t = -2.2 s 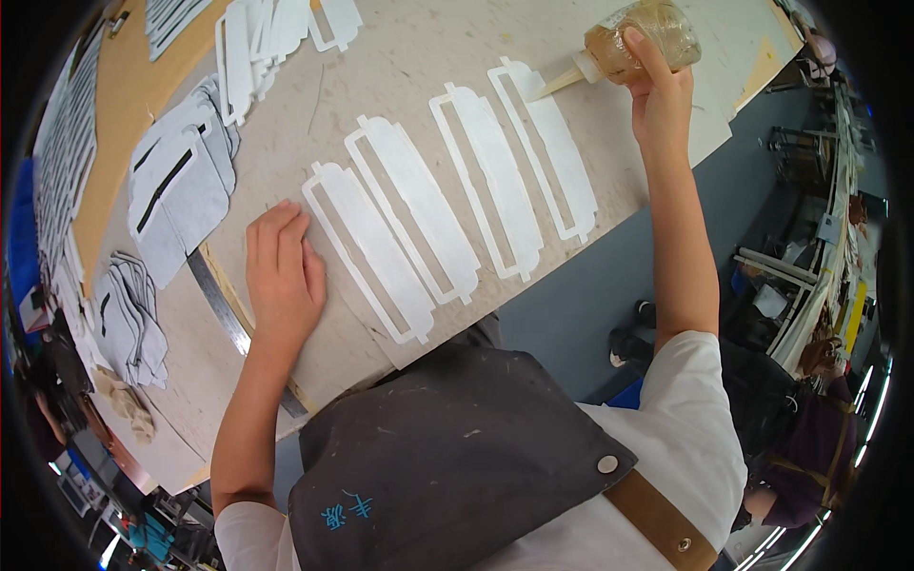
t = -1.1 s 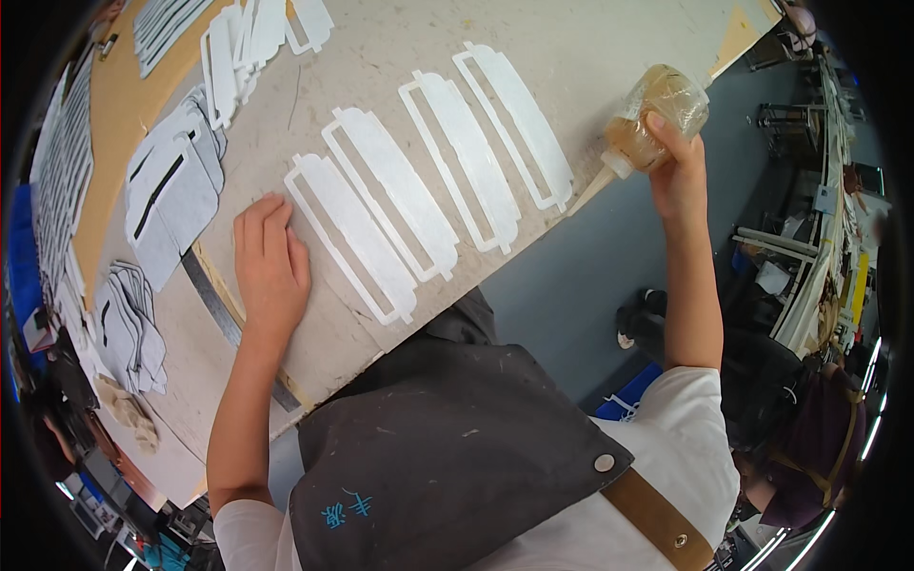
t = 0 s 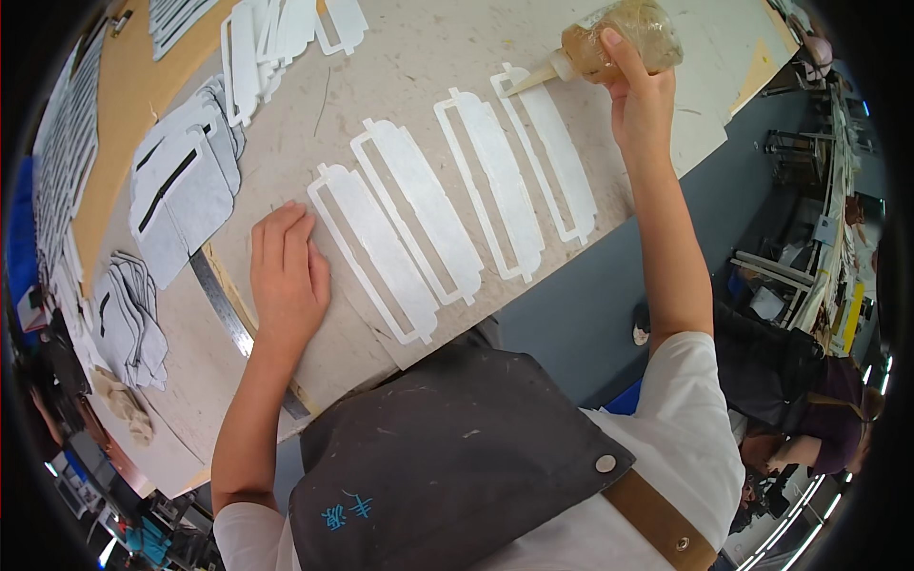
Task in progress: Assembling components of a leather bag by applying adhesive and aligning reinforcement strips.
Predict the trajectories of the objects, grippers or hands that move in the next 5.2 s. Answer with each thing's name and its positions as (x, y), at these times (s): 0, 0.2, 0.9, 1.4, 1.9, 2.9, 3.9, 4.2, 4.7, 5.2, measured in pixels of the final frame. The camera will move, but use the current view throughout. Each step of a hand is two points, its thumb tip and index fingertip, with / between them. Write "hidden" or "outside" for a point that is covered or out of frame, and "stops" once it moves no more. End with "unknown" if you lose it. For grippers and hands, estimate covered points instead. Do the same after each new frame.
amber glue squeeze bottle: (618, 43) (630, 62) (658, 144) (673, 163) (659, 55) (683, 121) (650, 80) stops
gray bag panel with black slit: (113, 321) (113, 321) (113, 321) (113, 321) (113, 321) (113, 321) (113, 321) (113, 321) (114, 328) (206, 364)
left hand: (305, 246)/(311, 217) (305, 244)/(309, 217) (299, 237)/(304, 212) (298, 236)/(301, 211) (302, 242)/(306, 217) (299, 239)/(305, 213) (329, 221)/(314, 196) (188, 287)/(172, 282) (151, 319)/(141, 320) (268, 401)/(247, 396)
right hand: (611, 34)/(613, 21) (621, 54)/(622, 38) (650, 140)/(651, 114) (663, 162)/(663, 130) (656, 46)/(657, 29) (680, 113)/(679, 93) (538, 79)/(539, 31) (322, 254)/(301, 239) (266, 316)/(255, 305) (233, 298)/(236, 291)

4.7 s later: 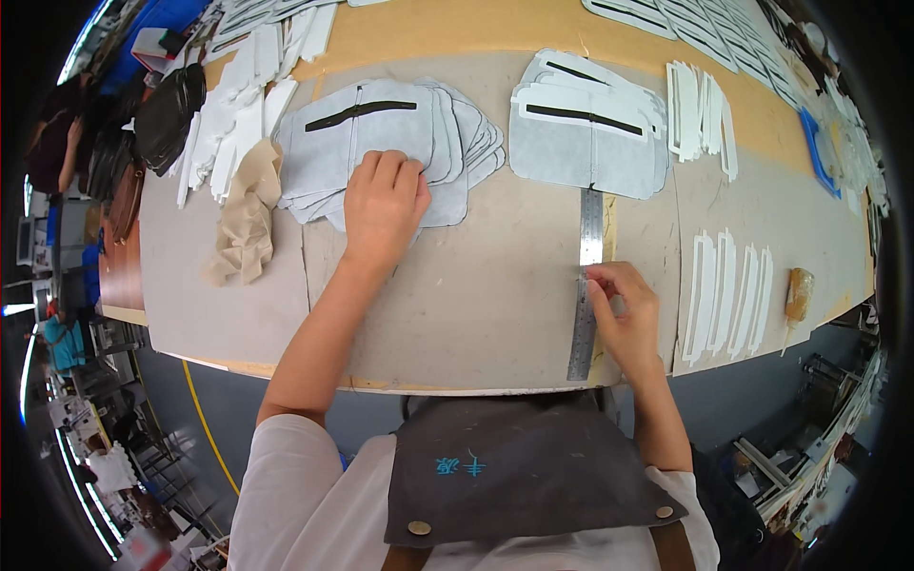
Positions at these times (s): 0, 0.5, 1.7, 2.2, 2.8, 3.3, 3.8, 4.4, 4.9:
gray bag panel with black slit: (357, 137) (548, 285) (596, 309) (599, 311) (601, 312) (587, 313) stops
left hand: (415, 176)/(415, 167) (566, 353)/(580, 339) (528, 255)/(516, 264) (516, 280)/(499, 289) (529, 281)/(511, 294) (515, 277)/(495, 287) (514, 285)/(494, 291) (554, 300)/(555, 265) (534, 317)/(526, 248)
right hand: (593, 284)/(592, 270) (621, 258)/(586, 247) (672, 283)/(672, 281) (667, 322)/(669, 282) (613, 323)/(622, 280) (584, 331)/(595, 282) stops

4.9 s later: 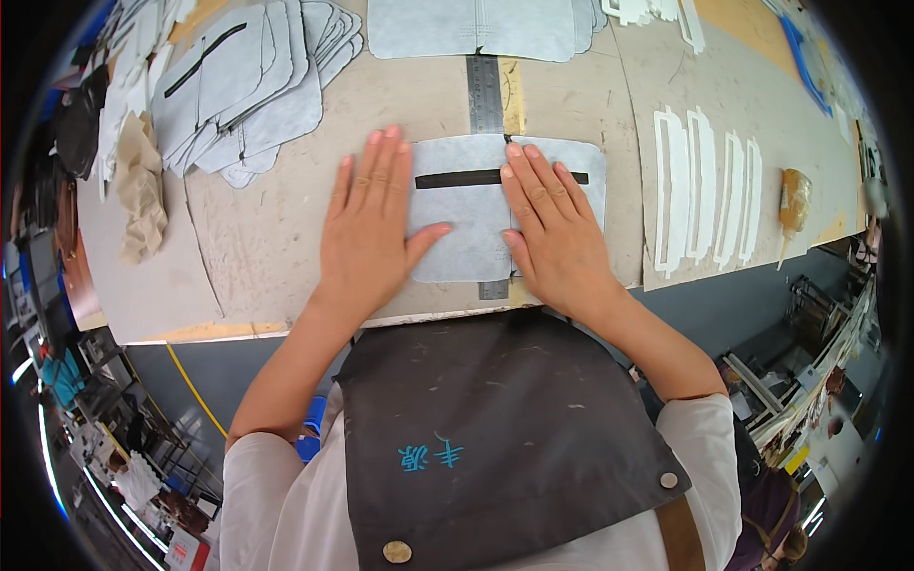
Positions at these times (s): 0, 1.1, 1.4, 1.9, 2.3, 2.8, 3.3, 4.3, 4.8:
white slotted reinforcement strip: (674, 190) (674, 190) (674, 190) (661, 173) (684, 173) (573, 187) (517, 176) (507, 163) (507, 161)
left hand: (439, 223)/(407, 140) (485, 239)/(503, 154) (624, 270)/(654, 248) (638, 264)/(654, 249) (638, 202)/(648, 199) (461, 185)/(455, 184) (400, 177)/(400, 181) (399, 171)/(390, 173) (402, 172)/(390, 175)
right hand: (505, 235)/(507, 173) (656, 268)/(656, 233) (675, 293)/(662, 266) (683, 283)/(659, 256) (691, 259)/(688, 229) (647, 197)/(641, 186) (608, 180)/(607, 178) (599, 157)/(601, 161) (594, 153)/(601, 158)

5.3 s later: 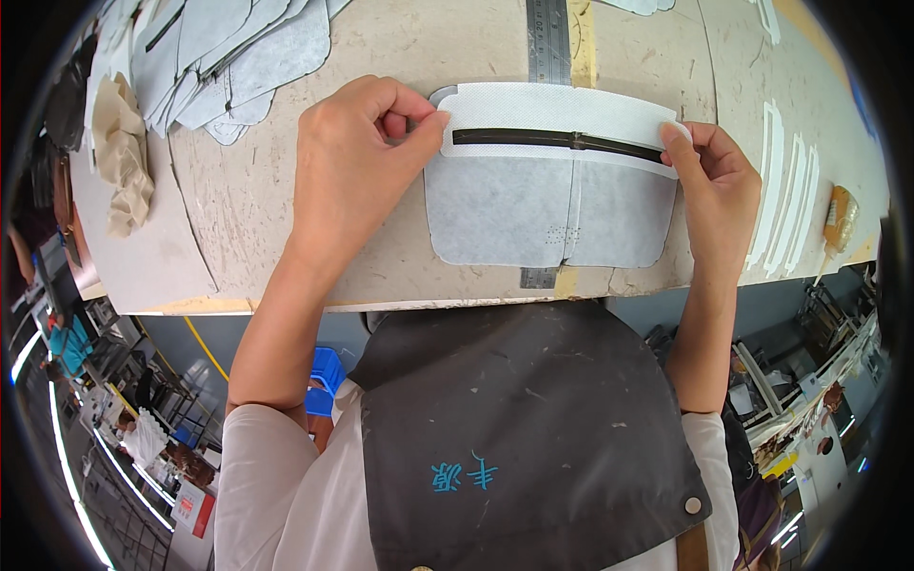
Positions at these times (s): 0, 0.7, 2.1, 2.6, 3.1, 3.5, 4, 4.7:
left hand: (435, 120)/(420, 120) (438, 123)/(420, 126) (423, 123)/(412, 125) (422, 121)/(410, 126) (409, 148)/(417, 128) (405, 183)/(437, 154) (404, 188)/(434, 155) (535, 178)/(553, 155)

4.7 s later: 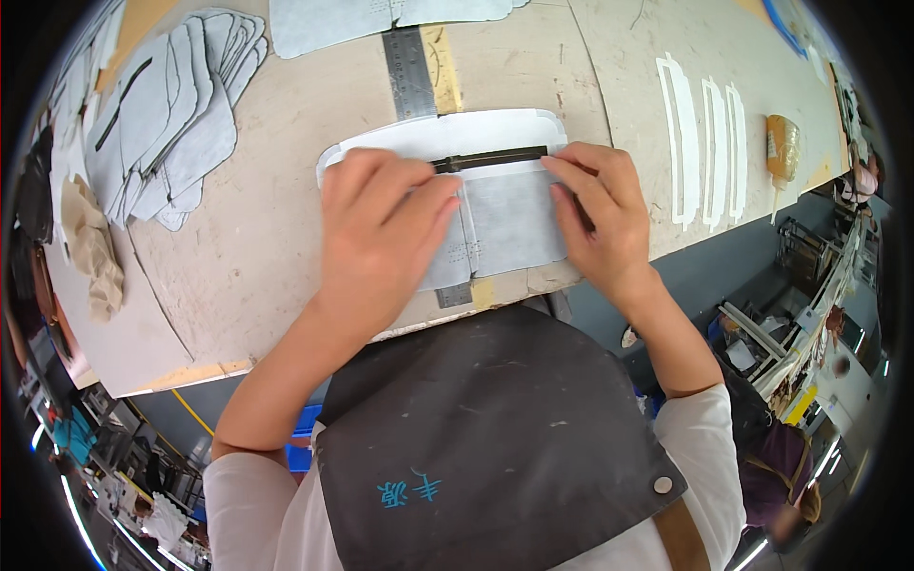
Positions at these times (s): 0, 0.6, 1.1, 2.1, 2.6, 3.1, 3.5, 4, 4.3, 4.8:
white slotted reinforcement strip: (444, 144) (444, 144) (444, 144) (444, 144) (444, 144) (444, 144) (444, 144) (444, 144) (444, 144) (464, 141)
left hand: (436, 205)/(442, 180) (491, 186)/(489, 174) (377, 205)/(374, 186) (390, 216)/(392, 196) (386, 257)/(393, 214) (371, 257)/(383, 214) (358, 250)/(357, 207) (358, 191)/(353, 150) (441, 161)/(447, 119) (444, 153)/(445, 137)
right hand: (564, 190)/(552, 161) (555, 207)/(537, 172) (552, 192)/(538, 162) (496, 221)/(466, 181) (495, 223)/(465, 182) (543, 226)/(517, 185) (553, 217)/(560, 153) (568, 155)/(565, 98) (491, 108)/(482, 94) (486, 120)/(482, 109)

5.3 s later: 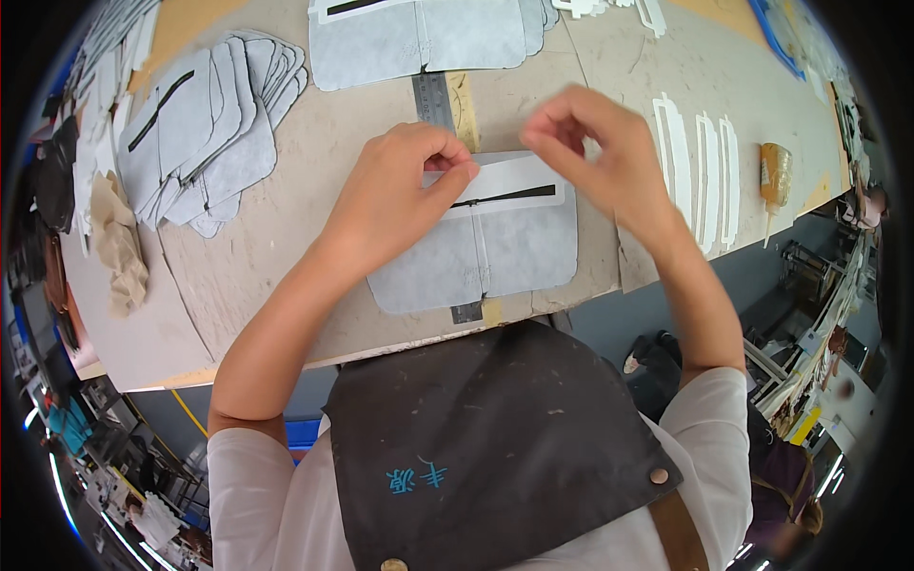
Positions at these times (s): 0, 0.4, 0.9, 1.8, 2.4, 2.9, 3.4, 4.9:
left hand: (466, 169)/(458, 168) (473, 163)/(467, 145) (507, 150)/(479, 149) (501, 151)/(476, 151) (480, 155)/(479, 129) (449, 156)/(447, 126) (451, 152)/(448, 128) (458, 248)/(454, 164)
right hand: (526, 163)/(527, 148) (537, 215)/(529, 196) (534, 218)/(525, 196) (534, 217)/(523, 186) (529, 222)/(509, 186) (519, 221)/(495, 184) (502, 227)/(478, 195) (493, 229)/(474, 174)

